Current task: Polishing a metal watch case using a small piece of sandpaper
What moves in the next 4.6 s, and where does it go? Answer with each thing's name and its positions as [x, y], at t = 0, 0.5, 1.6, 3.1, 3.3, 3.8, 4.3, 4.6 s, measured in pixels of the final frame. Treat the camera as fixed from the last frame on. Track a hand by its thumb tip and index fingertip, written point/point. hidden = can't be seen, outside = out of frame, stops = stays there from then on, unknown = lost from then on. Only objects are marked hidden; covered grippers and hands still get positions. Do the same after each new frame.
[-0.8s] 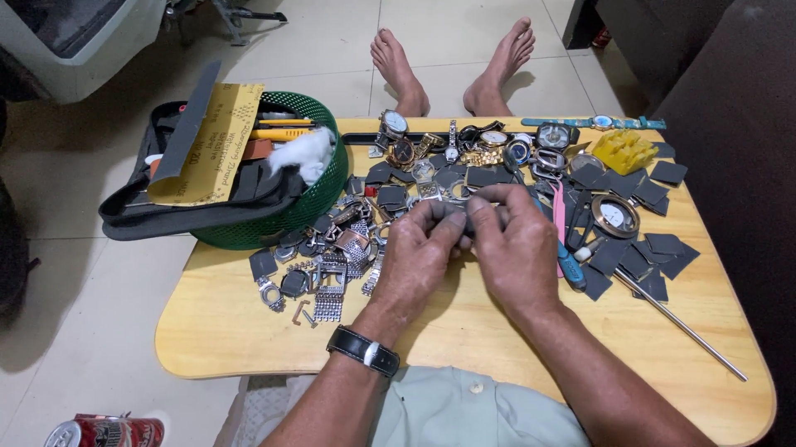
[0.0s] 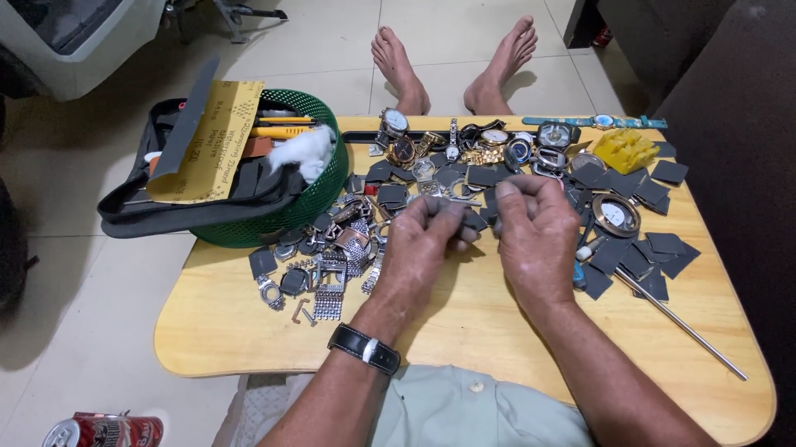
metal watch case: [455, 231] hidden hidden [472, 228] [477, 227] [468, 219] [457, 220] [465, 216]
small dark sandpaper piece: [471, 221] [449, 215] [460, 211] [456, 208] [457, 212] [439, 204] [432, 198] [441, 196]
left hand: [457, 208]/[461, 214] [446, 211]/[450, 197] [444, 200]/[443, 194] [456, 214]/[468, 212] [459, 217]/[471, 213] [447, 204]/[460, 208] [434, 196]/[445, 199] [447, 200]/[454, 194]
right hand: [508, 187]/[507, 182] [465, 204]/[453, 209] [450, 221]/[456, 204] [474, 199]/[480, 186] [476, 194]/[485, 185] [480, 200]/[479, 187] [465, 204]/[469, 186] [469, 194]/[479, 180]

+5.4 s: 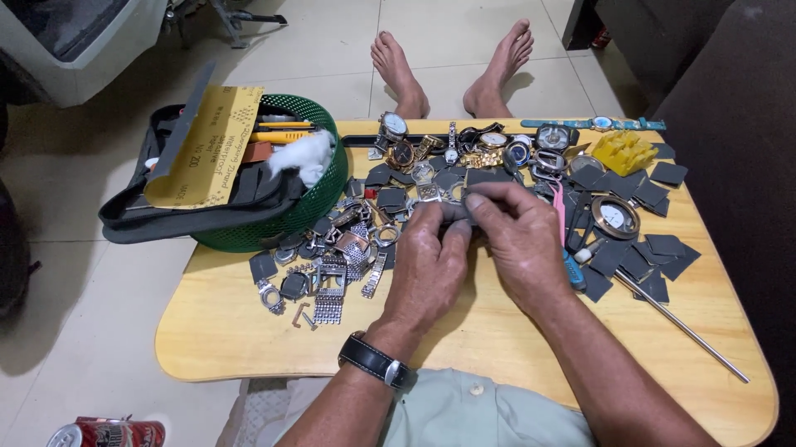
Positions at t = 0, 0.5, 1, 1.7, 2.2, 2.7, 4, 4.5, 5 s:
metal watch case: [474, 227] [474, 224] [475, 225] [476, 226] [472, 226] [470, 225] [450, 220] [453, 224] [454, 216]
small dark sandpaper piece: [455, 214] [453, 215] [455, 217] [456, 218] [452, 215] [449, 214] [469, 227] [471, 200] [467, 216]
left hand: [458, 225]/[471, 221] [461, 226]/[472, 223] [462, 228]/[473, 224] [460, 227]/[471, 224] [457, 224]/[468, 223] [452, 225]/[464, 221] [430, 201]/[453, 217] [430, 198]/[455, 219] [445, 217]/[452, 205]
right hand: [467, 199]/[469, 184] [475, 206]/[473, 191] [477, 206]/[477, 190] [480, 207]/[477, 193] [480, 207]/[476, 194] [481, 210]/[480, 195] [480, 204]/[486, 185] [458, 206]/[458, 201] [468, 200]/[463, 193]

